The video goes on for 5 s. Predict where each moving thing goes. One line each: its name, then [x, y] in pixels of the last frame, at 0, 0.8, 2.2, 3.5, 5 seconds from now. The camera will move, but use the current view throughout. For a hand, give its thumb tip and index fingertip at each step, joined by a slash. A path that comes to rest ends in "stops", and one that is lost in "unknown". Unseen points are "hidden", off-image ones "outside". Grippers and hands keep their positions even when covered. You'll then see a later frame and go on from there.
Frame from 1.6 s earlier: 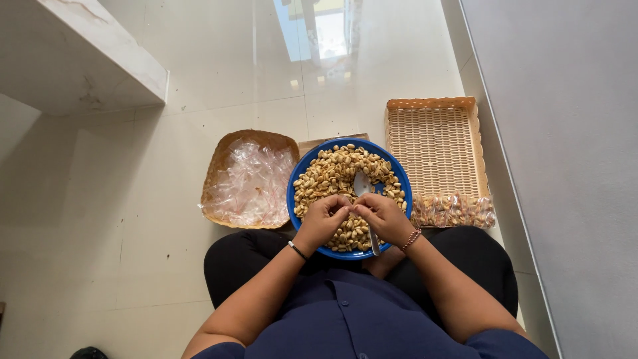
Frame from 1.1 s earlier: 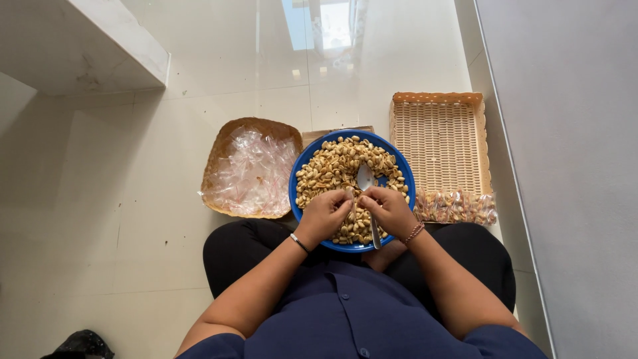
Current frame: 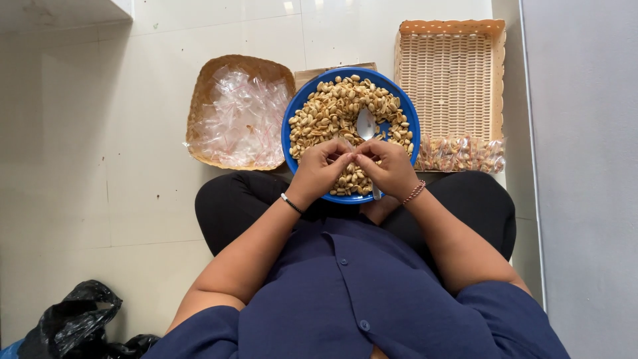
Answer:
metal spoon: [368, 136] [368, 136] [368, 136] [384, 136] [383, 116]
small clear plastic bag: [354, 153] [354, 156] [347, 157] [316, 112] [340, 124]
left hand: [352, 155]/[353, 158] [351, 156]/[351, 162] [356, 163]/[350, 146] [336, 116]/[327, 100] [349, 131]/[342, 113]
right hand: [358, 157]/[355, 157] [358, 159]/[358, 155] [361, 156]/[351, 150] [429, 125]/[410, 127] [415, 108]/[412, 105]

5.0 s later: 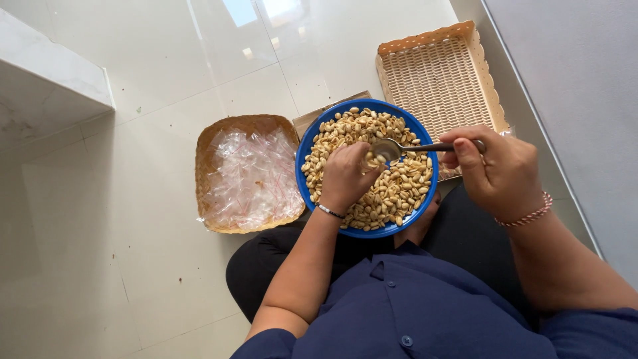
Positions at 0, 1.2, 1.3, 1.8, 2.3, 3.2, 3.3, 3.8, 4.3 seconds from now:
metal spoon: [417, 149] [412, 159] [417, 157] [440, 135] [420, 150] [441, 143] [447, 137] [415, 157] [439, 135]
right hand: [455, 139]/[450, 136] [449, 137]/[436, 142] [466, 132]/[451, 138] [505, 106]/[485, 113] [461, 140]/[453, 141] [497, 137]/[488, 136] [490, 124]/[479, 126] [458, 131]/[443, 137] [508, 105]/[490, 113]

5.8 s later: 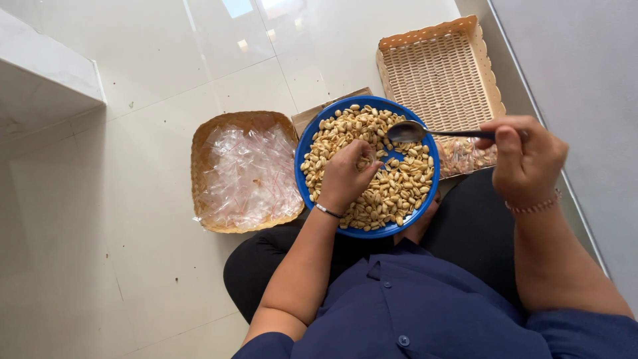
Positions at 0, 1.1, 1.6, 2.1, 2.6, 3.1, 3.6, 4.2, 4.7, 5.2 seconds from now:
metal spoon: [445, 134] [435, 136] [408, 157] [406, 159] [412, 164] [504, 150] stops
small clear plastic bag: [367, 160] [368, 160] [359, 148] [363, 155] [370, 170] [379, 173] [390, 176] stops
left hand: [378, 165]/[370, 154] [381, 168]/[372, 148] [367, 152]/[366, 135] [377, 158]/[372, 148] [372, 170]/[380, 164] [378, 173]/[380, 162] [385, 179]/[388, 174] [384, 177]/[385, 171] [381, 177]/[379, 173] [384, 166]/[389, 175]
right hand: [501, 123]/[488, 127] [503, 114]/[487, 118] [454, 152]/[446, 150] [446, 158]/[443, 155] [429, 174]/[430, 173] [382, 182]/[382, 169] [393, 174]/[391, 169] [398, 172]/[394, 167] [394, 175]/[393, 171] [392, 170]/[393, 174]

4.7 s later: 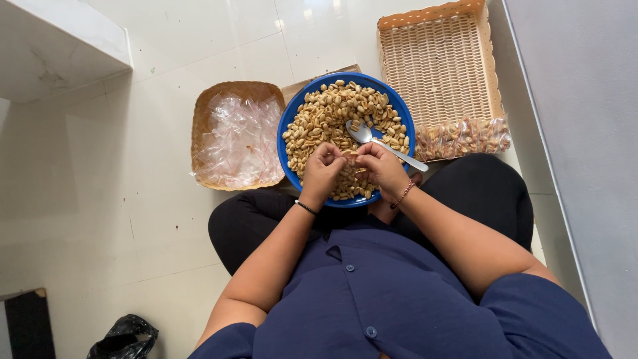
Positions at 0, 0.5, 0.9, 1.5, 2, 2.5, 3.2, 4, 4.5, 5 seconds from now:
small clear plastic bag: [350, 163] [349, 165] [352, 158] [354, 155] [351, 156] [352, 158] [449, 105] [497, 114] stops
left hand: [343, 161]/[342, 156] [343, 149]/[349, 159] [359, 165]/[350, 144] [357, 162]/[353, 155] [355, 162]/[352, 151] [361, 168]/[356, 155] [319, 150]/[317, 136] [310, 150]/[312, 142] stops
right hand: [357, 160]/[357, 155] [355, 155]/[357, 159] [363, 145]/[362, 150] [365, 144]/[363, 143] [362, 150]/[362, 146] [358, 154]/[360, 154] [468, 94]/[471, 99] [505, 105]/[513, 110] [501, 108]/[510, 106] [497, 111]/[513, 98]

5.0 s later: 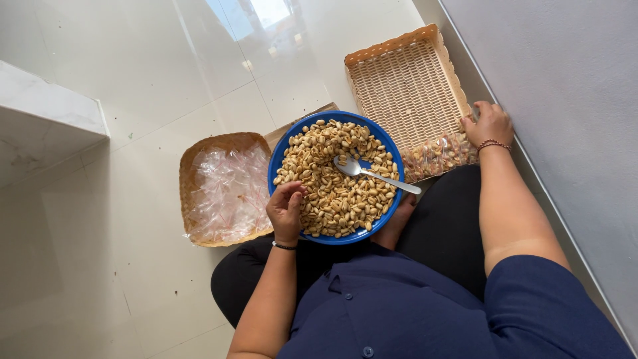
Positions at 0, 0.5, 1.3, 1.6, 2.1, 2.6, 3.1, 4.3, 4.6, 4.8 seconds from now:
small clear plastic bag: hidden hidden [250, 194] [228, 193] [229, 195] [237, 198] [234, 205] [331, 192] [332, 193] [326, 190]
left hand: [300, 191]/[300, 183] [255, 184]/[243, 175] [268, 195]/[261, 192] [233, 194]/[223, 187] [215, 205]/[208, 202] [235, 201]/[234, 198] [220, 211]/[219, 209] [333, 189]/[328, 190] [333, 195]/[331, 195] [330, 198]/[329, 194]
right hand: [464, 121]/[476, 107] [488, 105]/[485, 102] [487, 105]/[484, 104] [486, 105]/[481, 105] [486, 104]/[482, 103] [334, 172]/[325, 167] [247, 184]/[249, 186] [333, 211]/[345, 203] [333, 203]/[342, 202] [336, 198]/[341, 201]

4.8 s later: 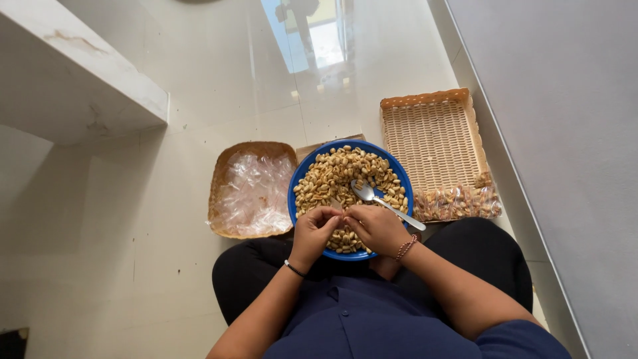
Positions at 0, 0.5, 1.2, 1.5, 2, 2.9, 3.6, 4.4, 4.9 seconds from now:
small clear plastic bag: [340, 210] [344, 217] [343, 216] [341, 213] [340, 214] [342, 234] [340, 238] [336, 234] hidden
left hand: [342, 218]/[342, 215] [344, 221]/[341, 221] [343, 220]/[342, 221] [344, 222]/[339, 219] [344, 220]/[341, 219] [339, 230]/[343, 225] [338, 230]/[343, 219] [347, 245]/[339, 234] [346, 242]/[344, 228]
right hand: [347, 219]/[352, 223] [349, 225]/[350, 224] [346, 228]/[353, 226] [343, 235]/[351, 224] [346, 225]/[345, 226] [346, 233]/[349, 237] [343, 238]/[346, 237] [338, 244]/[340, 242] [337, 243]/[340, 239]

